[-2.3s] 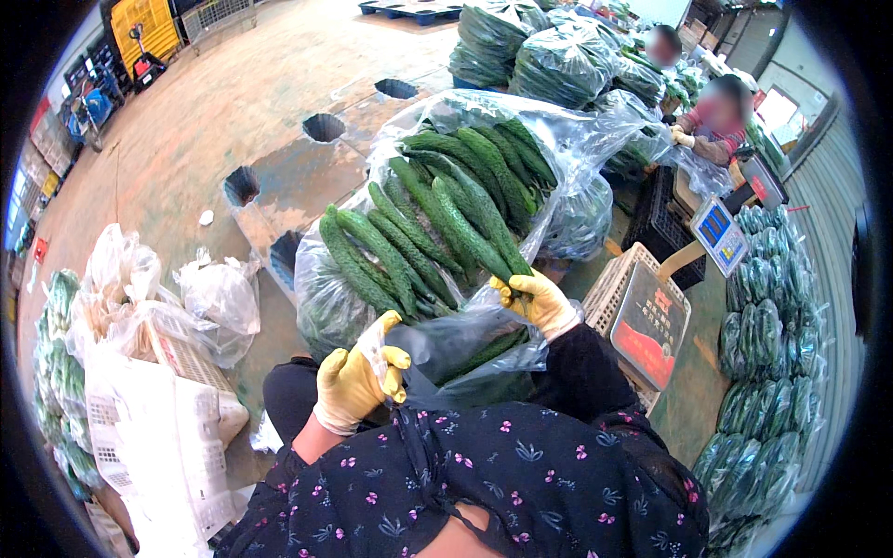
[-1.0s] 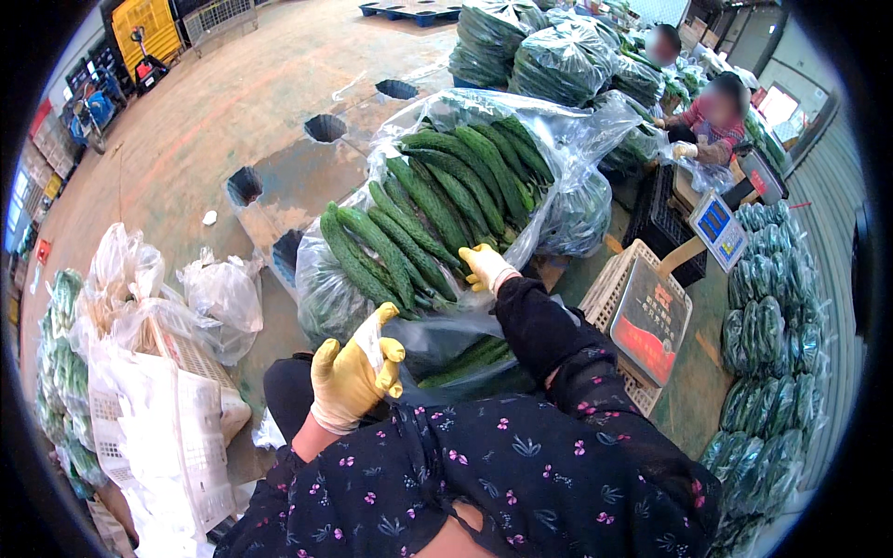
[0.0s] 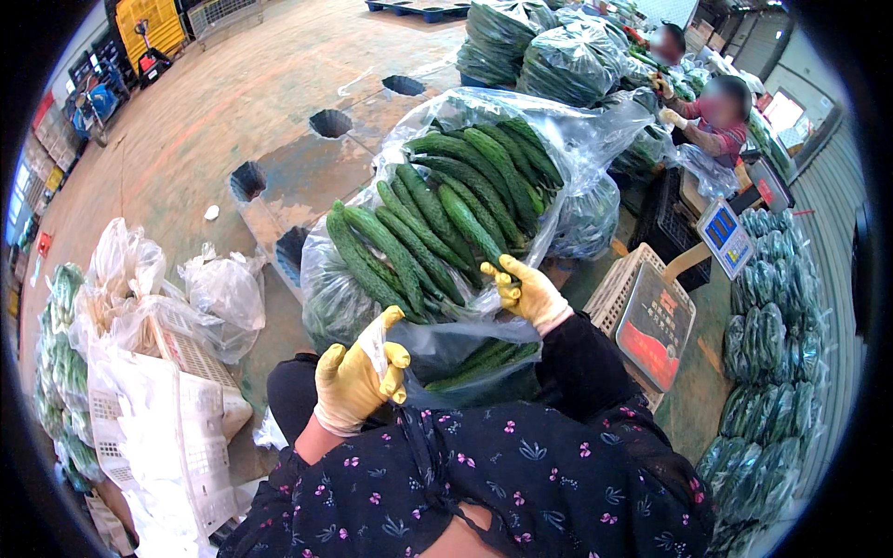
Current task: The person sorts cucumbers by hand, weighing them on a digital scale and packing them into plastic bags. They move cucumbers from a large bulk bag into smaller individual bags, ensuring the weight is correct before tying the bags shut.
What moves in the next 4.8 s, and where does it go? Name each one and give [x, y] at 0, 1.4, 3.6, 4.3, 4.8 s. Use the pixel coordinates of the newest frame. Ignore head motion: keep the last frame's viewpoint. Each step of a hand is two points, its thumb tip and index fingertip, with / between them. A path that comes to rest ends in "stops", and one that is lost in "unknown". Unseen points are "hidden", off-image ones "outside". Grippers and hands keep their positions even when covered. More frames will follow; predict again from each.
small clear plastic bag: [467, 360] [521, 281] [676, 342] stops
slender green cucumber: [472, 227] hidden hidden [470, 227] [421, 288]
left hand: [330, 346]/[397, 314] [99, 259]/[479, 137] [522, 289]/[527, 292] [446, 277]/[463, 276] [429, 267]/[434, 269]
right hand: [504, 257]/[485, 268] [749, 237]/[739, 219] [571, 270]/[564, 256] [498, 247]/[480, 251] [487, 257]/[492, 247]

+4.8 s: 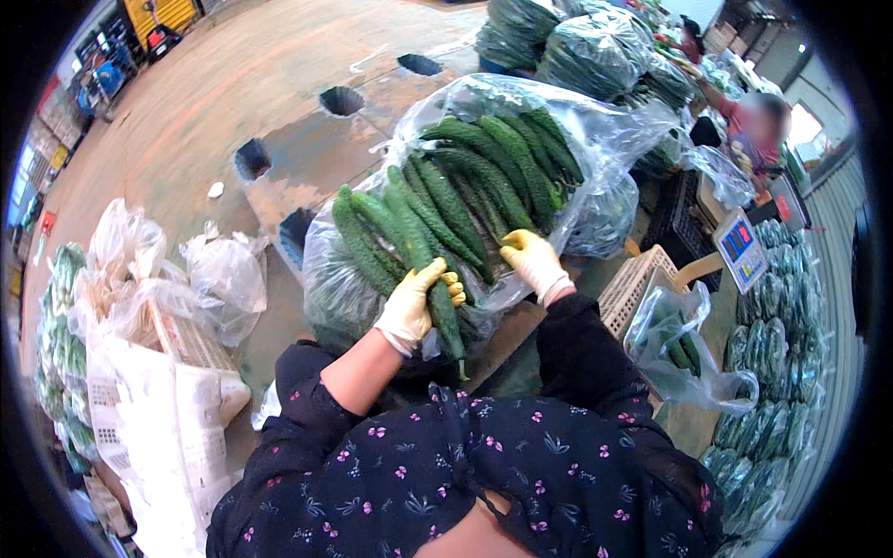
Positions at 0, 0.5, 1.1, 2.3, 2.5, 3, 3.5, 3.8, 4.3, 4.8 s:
slender green cucumber: [430, 279] [418, 266] [479, 255] hidden hidden hidden hidden hidden hidden hidden
curved dark cucumber: hidden hidden hidden hidden hidden [487, 178] [472, 182] [464, 191] stops
bright green cucumber: hidden hidden hidden hidden hidden hidden [513, 155] [513, 155] [478, 152] [479, 171]
left hand: [440, 261]/[445, 263] [422, 251]/[418, 247] [440, 279]/[406, 230] [448, 267]/[436, 259] [447, 270]/[442, 261] [450, 266]/[449, 258] [445, 263]/[446, 253] stops
right hand: [500, 251]/[506, 241] [495, 255]/[515, 235] [495, 245]/[509, 236] [464, 210]/[477, 187] [497, 227]/[508, 219] [504, 233]/[512, 232] [466, 231]/[490, 217] [477, 224]/[498, 206] [500, 192]/[517, 176] [470, 209]/[499, 171]

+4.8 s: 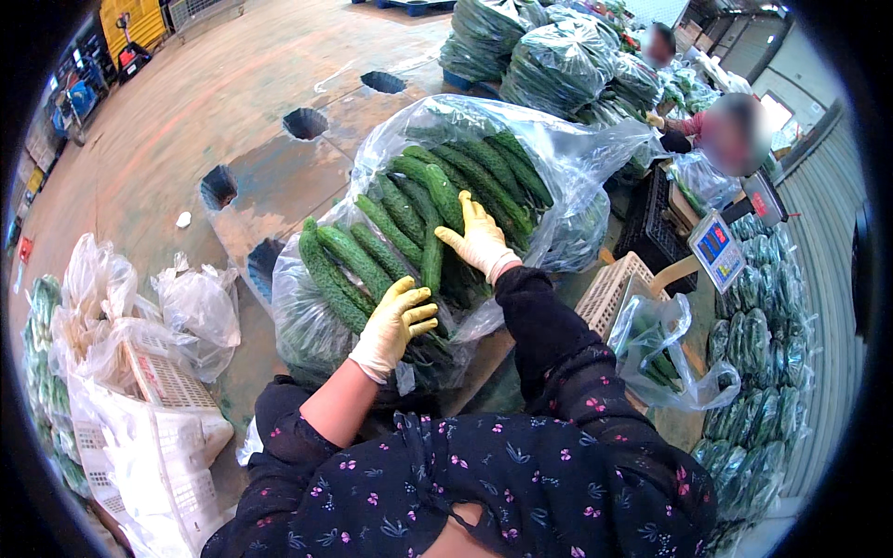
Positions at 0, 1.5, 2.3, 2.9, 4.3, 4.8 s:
thick green cucumber: hidden [377, 286] [422, 263] stops
long tapered cucumber: hidden hidden [478, 219] [406, 281] [389, 272] [393, 279]
left hand: [413, 291]/[412, 279] [402, 285]/[404, 274] [399, 282]/[410, 268] [388, 268]/[408, 263] [375, 270]/[388, 246] [372, 269]/[387, 262]
right hand: [436, 235]/[464, 193] [483, 224]/[483, 213] [504, 246]/[477, 244] [515, 181]/[522, 149] [468, 279]/[460, 253] [515, 190]/[538, 165]

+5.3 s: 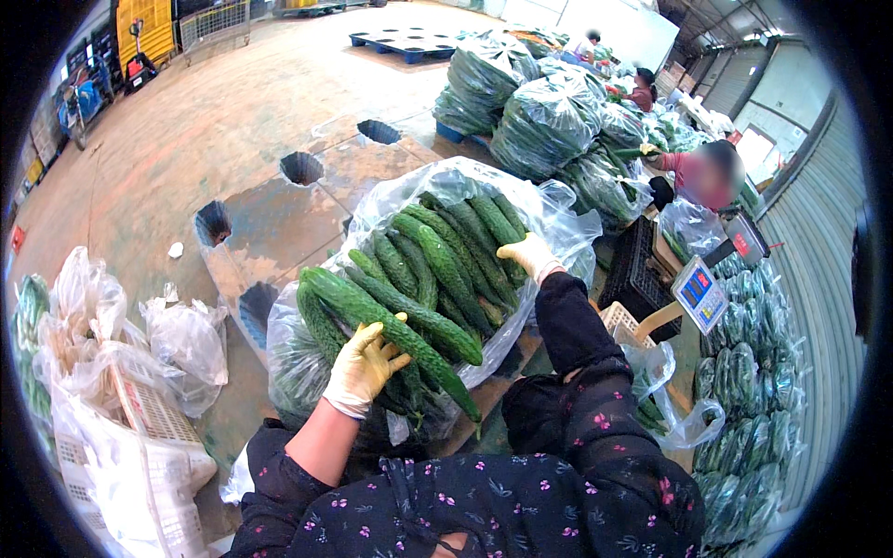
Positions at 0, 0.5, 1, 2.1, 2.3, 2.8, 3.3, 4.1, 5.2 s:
long tapered cucumber: [391, 328] [396, 331] [395, 319] [383, 313] stops
large bumpy cucumber: [498, 226] [497, 266] [490, 276] [410, 296] [376, 326] [424, 352] [423, 355] [382, 359] [374, 360]
thin dark cucumber: [474, 234] [472, 274] [465, 278] hidden hidden hidden hidden hidden hidden
arched green cucumber: hidden hidden hidden hidden hidden hidden [474, 231] [485, 242] [436, 281]
left hand: [375, 325]/[386, 317] [376, 322]/[397, 313] [373, 317]/[386, 299] [386, 316]/[383, 293] [375, 313]/[382, 297] [438, 379]/[442, 347] [435, 383]/[438, 349] [378, 335]/[397, 323] [359, 332]/[389, 322]
right hand: [499, 255]/[515, 247] [515, 307]/[479, 302] [499, 310]/[471, 305] [452, 362]/[455, 308] [443, 390]/[427, 334] [408, 316]/[406, 268] [448, 271]/[438, 257] [505, 264]/[489, 267] [506, 276]/[510, 271]

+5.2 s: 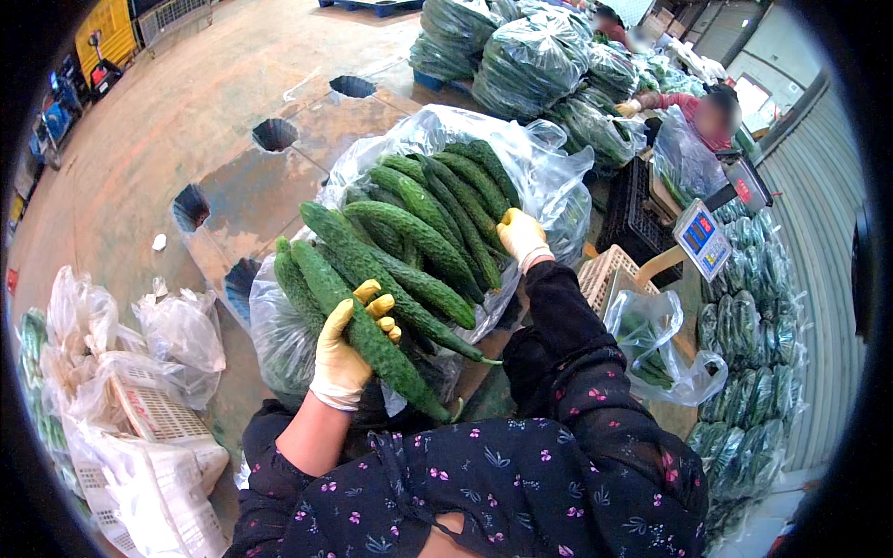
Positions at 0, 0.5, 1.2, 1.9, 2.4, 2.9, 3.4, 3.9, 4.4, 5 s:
dark green cucumber: hidden [487, 190] [483, 203] [490, 209] [452, 199] [452, 199] [452, 199] [452, 199] hidden hidden
short green cucumber: hidden hidden [490, 167] [490, 167] [490, 167] [498, 160] [481, 159] [472, 153] hidden hidden
long green cucumber: hidden hidden hidden hidden hidden hidden hidden [470, 185] [499, 193] [497, 212]
right hand: [500, 224]/[505, 218] [507, 165]/[515, 147] [491, 203]/[471, 209] [492, 204]/[489, 205] [483, 208]/[500, 201] [521, 169]/[502, 187] [502, 165]/[492, 177] [496, 174]/[488, 167] [506, 182]/[510, 169] [544, 252]/[524, 251]

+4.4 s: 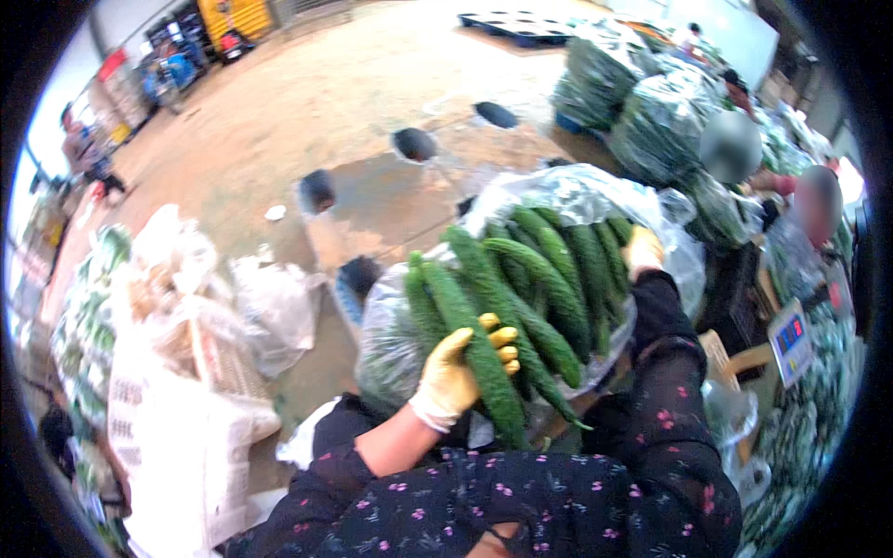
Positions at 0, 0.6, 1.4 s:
large bumpy cucumber: [474, 349] [481, 364] [667, 389]
long green cucumber: [617, 254] [617, 276] [687, 381]
left hand: [460, 331]/[492, 320] [464, 333]/[500, 324] [682, 416]/[690, 388]
right hand: [625, 244]/[631, 232] [650, 324]/[632, 319] [626, 459]/[673, 396]

